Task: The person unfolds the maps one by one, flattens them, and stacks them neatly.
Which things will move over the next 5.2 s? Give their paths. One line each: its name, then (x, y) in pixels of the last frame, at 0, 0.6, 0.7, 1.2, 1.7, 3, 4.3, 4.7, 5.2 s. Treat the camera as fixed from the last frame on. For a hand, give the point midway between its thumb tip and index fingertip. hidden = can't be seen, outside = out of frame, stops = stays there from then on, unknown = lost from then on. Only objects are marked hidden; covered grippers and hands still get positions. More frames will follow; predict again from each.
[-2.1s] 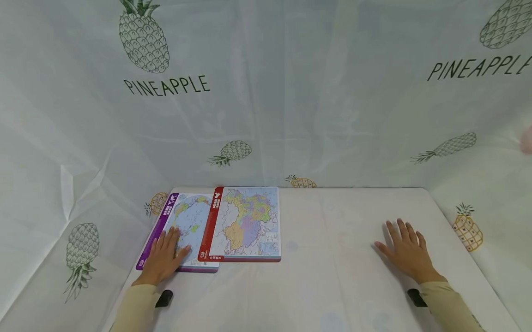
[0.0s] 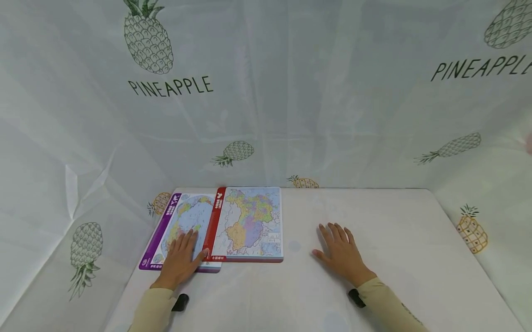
left hand: (199, 246) (204, 248) (205, 248) (206, 250) (206, 251) (204, 253) stops
right hand: (320, 242) (301, 247) (299, 247) (288, 252) (283, 257) (281, 253) (283, 245) (286, 245) (293, 240)

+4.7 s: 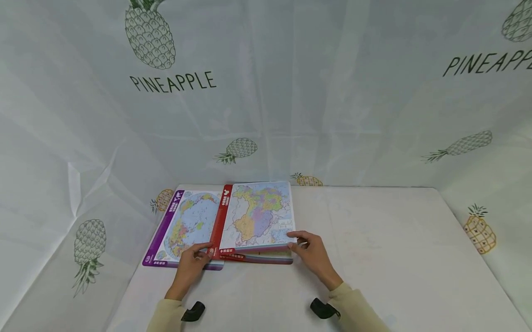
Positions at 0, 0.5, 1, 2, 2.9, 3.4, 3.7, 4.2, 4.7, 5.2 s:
red-edged folding China map: (254, 220) (257, 219) (265, 217) (292, 217) (311, 216) (311, 216) (314, 217) (313, 223) stops
left hand: (210, 253) (209, 253) (207, 252) (202, 252) (200, 253) (196, 252) (194, 250) (191, 246) stops
right hand: (289, 244) (297, 239) (315, 235) (386, 237) (423, 241) (434, 244) (440, 248) (442, 245) (445, 251) (443, 257)

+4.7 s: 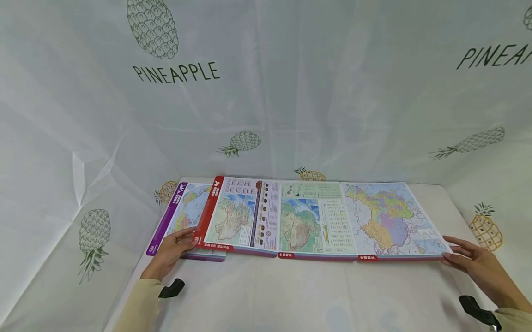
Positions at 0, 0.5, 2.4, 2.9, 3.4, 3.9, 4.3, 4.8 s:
red-edged folding China map: (314, 218) (314, 218) (348, 220) stops
left hand: (194, 238) (192, 239) (230, 243) (233, 245) (220, 243) (193, 236) (177, 236) (167, 238)

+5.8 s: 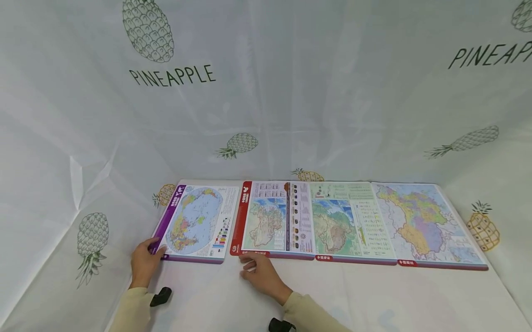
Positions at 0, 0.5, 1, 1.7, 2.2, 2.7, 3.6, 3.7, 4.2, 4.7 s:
purple-edged folding world map: (192, 221) (192, 221) (193, 222) (196, 222) (197, 220) (202, 214) (226, 210) (231, 209) (252, 207) (271, 211)
left hand: (156, 247) (150, 248) (144, 253) (144, 253) (146, 252) (146, 250) (147, 249) (147, 249) (148, 249) (156, 247)
right hand: (239, 271) (221, 269) (219, 266) (218, 260) (219, 250) (228, 240) (287, 236) (296, 237) (345, 241) (387, 247)

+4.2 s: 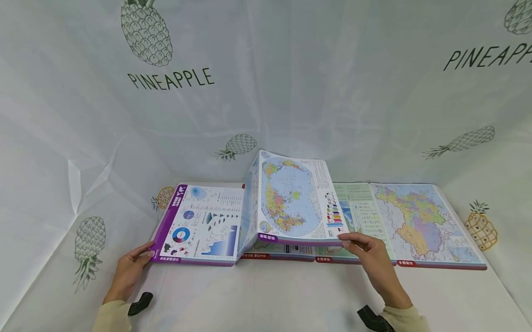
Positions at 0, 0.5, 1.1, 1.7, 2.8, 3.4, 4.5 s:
purple-edged folding world map: (251, 208) (270, 212) (288, 221) (300, 222) (324, 220) (330, 221) (339, 220)
left hand: (148, 251) (156, 250) (166, 251) (180, 251) (206, 247) (213, 247) (222, 248)
right hand: (344, 242) (386, 247) (417, 257) (432, 257) (463, 259) (473, 264) (486, 267)

